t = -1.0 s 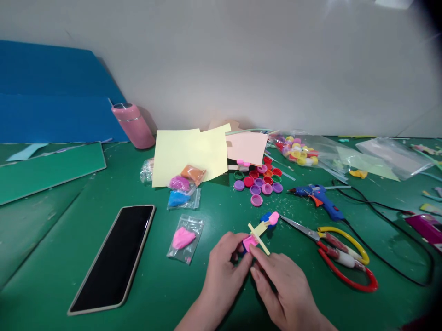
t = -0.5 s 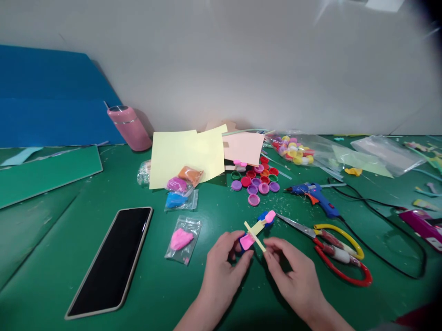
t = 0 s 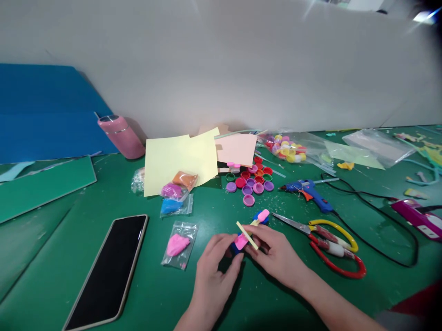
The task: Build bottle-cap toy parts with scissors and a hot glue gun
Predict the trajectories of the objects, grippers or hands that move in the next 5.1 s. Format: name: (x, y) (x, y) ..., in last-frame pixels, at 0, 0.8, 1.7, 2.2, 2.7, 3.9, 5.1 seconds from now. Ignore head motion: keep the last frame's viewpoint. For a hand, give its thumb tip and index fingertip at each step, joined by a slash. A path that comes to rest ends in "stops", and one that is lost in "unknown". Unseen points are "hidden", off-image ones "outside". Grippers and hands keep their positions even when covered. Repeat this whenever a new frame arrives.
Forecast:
bottle-cap toy car with blue wheels and pink clay: (251, 231) (252, 231) (253, 230) (252, 229) (252, 230) (252, 230) (246, 223)
left hand: (239, 254)/(241, 239) (235, 240)/(241, 240) (235, 237)/(242, 238) (239, 251)/(241, 235) (236, 265)/(239, 246) (240, 270)/(225, 239) (227, 238)/(229, 217)
right hand: (248, 246)/(240, 230) (248, 247)/(239, 233) (249, 249)/(239, 233) (249, 247)/(239, 233) (249, 247)/(239, 233) (252, 248)/(244, 231) (270, 249)/(269, 248)

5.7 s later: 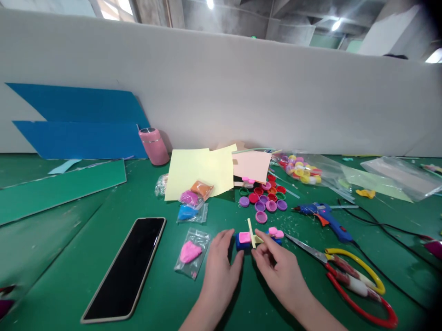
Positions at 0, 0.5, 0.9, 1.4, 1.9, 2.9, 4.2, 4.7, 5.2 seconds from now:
left hand: (237, 250)/(239, 232) (245, 268)/(237, 240) (238, 259)/(237, 244) (248, 263)/(238, 240) (251, 266)/(239, 237) (255, 267)/(241, 236) (239, 263)/(232, 238) (243, 261)/(232, 236) (241, 260)/(229, 235)
right hand: (256, 252)/(252, 234) (250, 250)/(245, 229) (246, 248)/(242, 233) (246, 245)/(242, 232) (248, 246)/(244, 232) (248, 247)/(244, 232) (270, 268)/(264, 253) (305, 274)/(299, 296) (284, 246)/(280, 227)

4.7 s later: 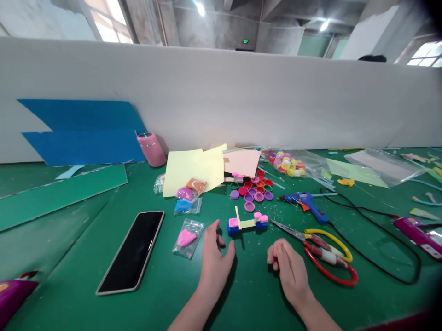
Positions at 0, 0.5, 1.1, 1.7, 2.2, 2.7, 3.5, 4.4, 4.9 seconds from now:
bottle-cap toy car with blue wheels and pink clay: (247, 223) (248, 224) (239, 218) (238, 218) (238, 218) (238, 218) (229, 211) (238, 200) (238, 196)
left hand: (230, 240)/(221, 222) (229, 241)/(220, 221) (225, 241)/(226, 238) (240, 249)/(236, 267) (242, 251)/(237, 270) (250, 264)/(244, 277) (245, 259)/(242, 272) stops
right hand: (278, 245)/(274, 263) (266, 228)/(264, 212) (254, 224)/(250, 209) (273, 242)/(264, 242) (267, 242)/(262, 234) (256, 222)/(254, 203) (241, 215)/(237, 205) (247, 204)/(247, 197) (247, 198)/(246, 192)

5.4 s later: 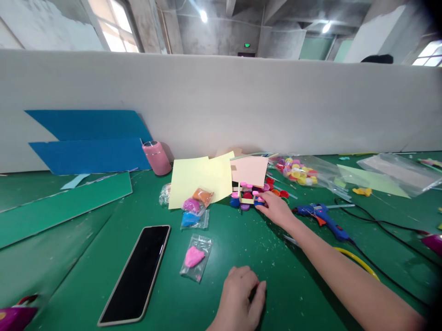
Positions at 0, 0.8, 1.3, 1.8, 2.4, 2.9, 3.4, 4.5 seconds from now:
bottle-cap toy car with blue wheels and pink clay: (248, 200) (263, 193) (257, 199) (247, 204) (246, 200) (240, 198) stops
red and yellow scissors: (352, 262) (352, 262) (352, 262) (352, 262) (352, 262) hidden hidden (336, 260)
pale yellow paper sheets: (201, 179) (201, 179) (201, 179) (201, 179) (201, 179) (189, 179) stops
bag of orange clay: (203, 196) (203, 196) (203, 196) (203, 196) (201, 194) (189, 194) (188, 194) (192, 195)
bag of magenta clay: (191, 205) (191, 205) (191, 205) (191, 205) (191, 205) (181, 206) stops
bag of blue clay: (193, 219) (193, 219) (193, 219) (193, 219) (191, 220) (183, 221) (183, 222) (188, 220)
left hand: (259, 282)/(257, 300) (251, 204)/(243, 194) unknown
right hand: (258, 203)/(256, 197) (275, 204)/(273, 192) (270, 209)/(266, 195) (258, 206)/(256, 199) (257, 202)/(255, 195) (250, 199)/(248, 193) (249, 198)/(247, 192) (326, 262)/(320, 250)

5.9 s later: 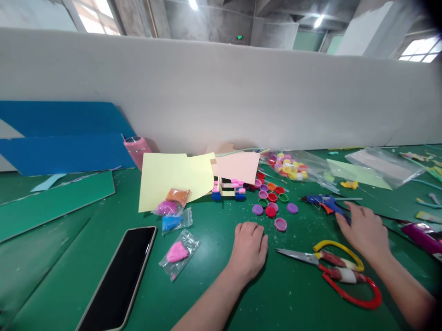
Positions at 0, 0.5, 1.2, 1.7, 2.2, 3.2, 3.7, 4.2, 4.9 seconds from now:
red and yellow scissors: (336, 268) (336, 268) (336, 268) (336, 268) (336, 268) (329, 262) (333, 261) (336, 261) (340, 253)
purple bottle cap: (292, 209) (287, 205) (281, 198) (277, 195) (257, 232) (235, 249) (228, 246) (222, 244) (230, 254)
lilac bottle cap: (280, 223) (274, 216) (274, 209) stops
left hand: (266, 237)/(267, 232) (267, 238)/(267, 241) (264, 238)/(266, 241) (264, 238)/(267, 242) (252, 232)/(258, 228) (228, 249)/(234, 252) (228, 249)/(228, 250) (227, 249)/(227, 246) (228, 251)/(238, 255)
right hand: (335, 211)/(340, 204) (283, 218)/(285, 204) (277, 201)/(274, 192) (278, 194)/(279, 191) (262, 233)/(250, 223) (345, 261)/(333, 246) unknown

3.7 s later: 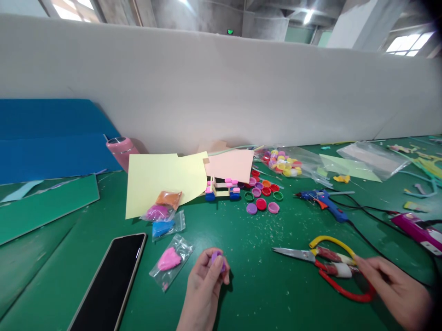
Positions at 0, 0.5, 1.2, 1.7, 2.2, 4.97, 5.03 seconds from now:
red and yellow scissors: (330, 259) (333, 258) (339, 255) stops
purple bottle cap: (218, 261) (215, 259) (225, 270) (226, 273) stops
left hand: (222, 255)/(222, 256) (221, 256)/(222, 251) (223, 257)/(234, 260) (232, 280)/(229, 258) (237, 276)/(228, 265) (230, 261)/(236, 262) (231, 262)/(235, 264)

